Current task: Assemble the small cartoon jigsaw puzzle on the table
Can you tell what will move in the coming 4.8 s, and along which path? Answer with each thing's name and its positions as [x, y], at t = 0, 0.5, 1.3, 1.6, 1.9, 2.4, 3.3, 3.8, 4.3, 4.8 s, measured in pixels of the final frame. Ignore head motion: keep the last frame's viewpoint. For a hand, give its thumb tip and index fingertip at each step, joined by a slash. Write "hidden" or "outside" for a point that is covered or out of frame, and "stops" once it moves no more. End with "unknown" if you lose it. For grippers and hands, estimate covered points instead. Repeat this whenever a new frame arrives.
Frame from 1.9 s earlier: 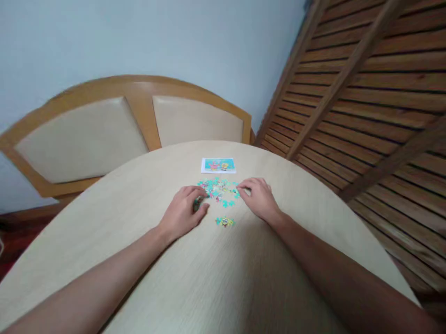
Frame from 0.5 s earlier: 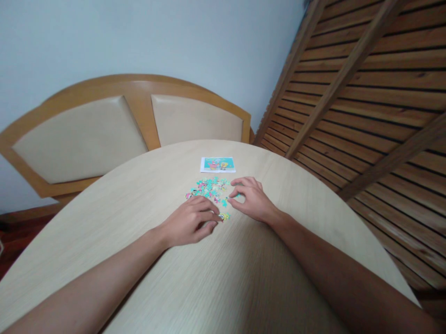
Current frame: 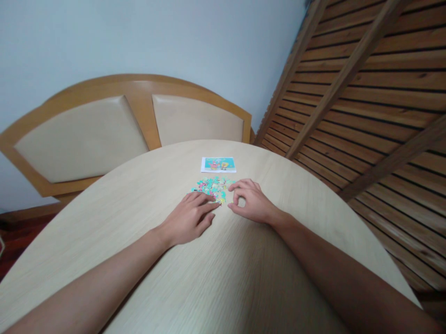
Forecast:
joined yellow cartoon puzzle section: [219, 202] [220, 205] [219, 209] [220, 209] [219, 208] [220, 210] [224, 214] stops
teal puzzle piece with dark detail: [229, 204] [227, 212] [228, 213] [227, 212] [227, 212] [226, 212] [230, 224] stops
left hand: [213, 216]/[223, 207] [214, 217]/[223, 210] [212, 215]/[219, 214] [213, 216]/[221, 214] [213, 217]/[222, 215] [213, 216]/[222, 215] [214, 220]/[227, 219] [216, 220]/[223, 209] [212, 212]/[217, 203] [195, 199]/[199, 190]
right hand: [229, 206]/[236, 206] [229, 216]/[226, 209] [228, 216]/[226, 211] [227, 215]/[227, 210] [226, 216]/[228, 209] [225, 216]/[225, 210] [237, 188]/[234, 189] [232, 196]/[227, 189] stops

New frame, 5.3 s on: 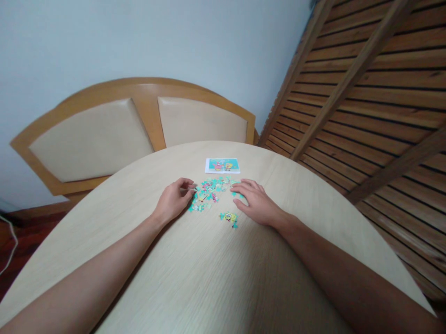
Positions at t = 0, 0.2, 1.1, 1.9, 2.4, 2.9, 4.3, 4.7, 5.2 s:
joined yellow cartoon puzzle section: [228, 217] [228, 217] [228, 217] [230, 206] [228, 207] [227, 213] [227, 216] stops
white and red puzzle piece: hidden [202, 199] [214, 201] [217, 209] [217, 214] [222, 219] stops
left hand: [193, 190]/[194, 186] [205, 200]/[201, 197] [214, 210]/[217, 204] [216, 211]/[218, 210] [218, 217]/[220, 211] [222, 222]/[226, 218] [224, 225]/[226, 224] [217, 216]/[223, 213] [219, 219]/[222, 218]
right hand: [235, 200]/[229, 192] [234, 200]/[229, 192] [226, 211]/[218, 201] [227, 208]/[223, 204] [230, 206]/[220, 204] [229, 210]/[224, 208] [228, 213]/[222, 211] [225, 223]/[222, 217] [224, 225]/[226, 221]

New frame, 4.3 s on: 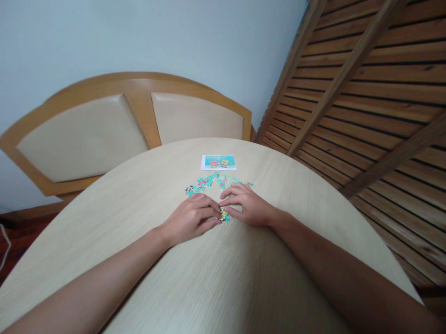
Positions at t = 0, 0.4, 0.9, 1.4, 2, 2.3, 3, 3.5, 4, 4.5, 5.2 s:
left hand: [220, 221]/[222, 221] [213, 212]/[219, 210] [216, 216]/[218, 215] [217, 216]/[218, 215] [217, 217]/[217, 215] [216, 217]/[217, 216] [215, 216]/[218, 216] [219, 217]/[217, 216] [220, 216]/[217, 214] [200, 198]/[200, 188] [207, 202]/[210, 193]
right hand: [225, 209]/[219, 208] [221, 219]/[218, 214] [220, 221]/[222, 217] [221, 220]/[223, 220] [221, 220]/[224, 221] [221, 220]/[223, 221] [228, 215]/[223, 219] [229, 215]/[221, 219] [226, 217]/[229, 223] [225, 200]/[220, 193] [235, 191]/[230, 189]

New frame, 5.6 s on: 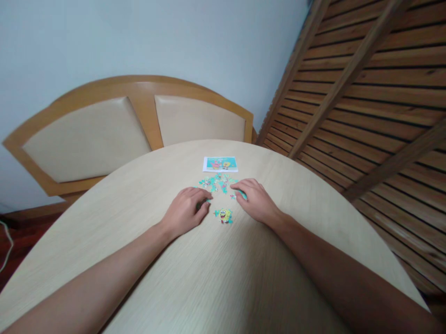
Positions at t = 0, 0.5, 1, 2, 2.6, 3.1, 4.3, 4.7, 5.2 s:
teal and white puzzle piece: hidden hidden hidden hidden hidden hidden [191, 195] [201, 195] [205, 205]
left hand: [208, 204]/[213, 199] [196, 196]/[201, 192] [194, 193]/[197, 191] [183, 186]/[186, 186] [189, 190]/[191, 190] [193, 188]/[194, 186] [191, 201]/[191, 201] [198, 193]/[196, 198] [203, 202]/[207, 205]

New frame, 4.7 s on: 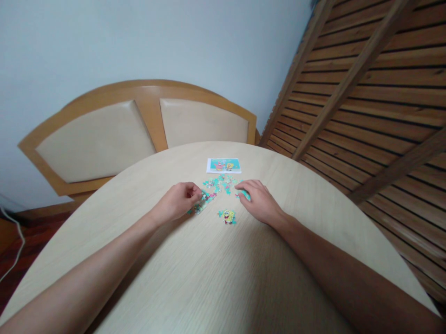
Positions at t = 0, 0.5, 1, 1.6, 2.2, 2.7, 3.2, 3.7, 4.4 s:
teal and white puzzle piece: [204, 196] [209, 205] [207, 209] [207, 209] [207, 209] hidden hidden hidden hidden
turquoise puzzle piece: hidden hidden hidden hidden [194, 210] [222, 205] [232, 200] [232, 201] [232, 209]
left hand: [202, 194]/[200, 199] [207, 202]/[211, 206] [202, 204]/[199, 204] [195, 203]/[194, 199] [195, 213]/[193, 212] [219, 206]/[220, 208] [229, 225]/[232, 223] [228, 225]/[233, 223] [226, 222]/[232, 221]
right hand: [240, 194]/[234, 190] [239, 194]/[233, 191] [228, 221]/[224, 214] [230, 208]/[225, 210] [229, 220]/[225, 215] [225, 209]/[223, 205] [233, 198]/[231, 199] [233, 198]/[231, 199] [232, 206]/[235, 208]

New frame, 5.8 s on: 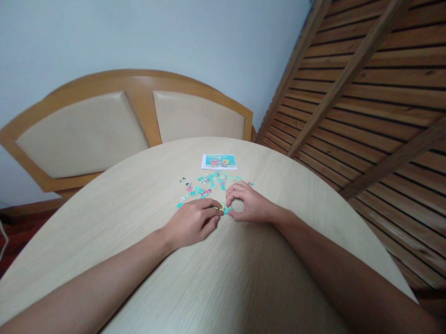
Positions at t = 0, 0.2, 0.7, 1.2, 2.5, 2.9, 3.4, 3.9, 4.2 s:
joined yellow cartoon puzzle section: [220, 210] [219, 210] [220, 209] [222, 211] [225, 218] stops
turquoise puzzle piece: [226, 210] [226, 211] [228, 210] [234, 221] stops
pale multicolored puzzle piece: hidden hidden hidden hidden hidden [188, 182] [189, 184] [191, 181] [210, 192]
left hand: [218, 217]/[224, 217] [218, 217]/[224, 218] [221, 222]/[229, 216] [222, 224]/[229, 217] [222, 221]/[231, 217] [187, 187]/[188, 179] [188, 185]/[189, 182] [188, 178]/[189, 177] [207, 191]/[209, 188]
right hand: [230, 211]/[229, 208] [229, 211]/[227, 209] [231, 204]/[230, 206] [250, 175]/[246, 175] [235, 190]/[231, 188] [235, 189]/[232, 189] [235, 189]/[232, 190] [233, 190]/[230, 190] [220, 198]/[220, 193]

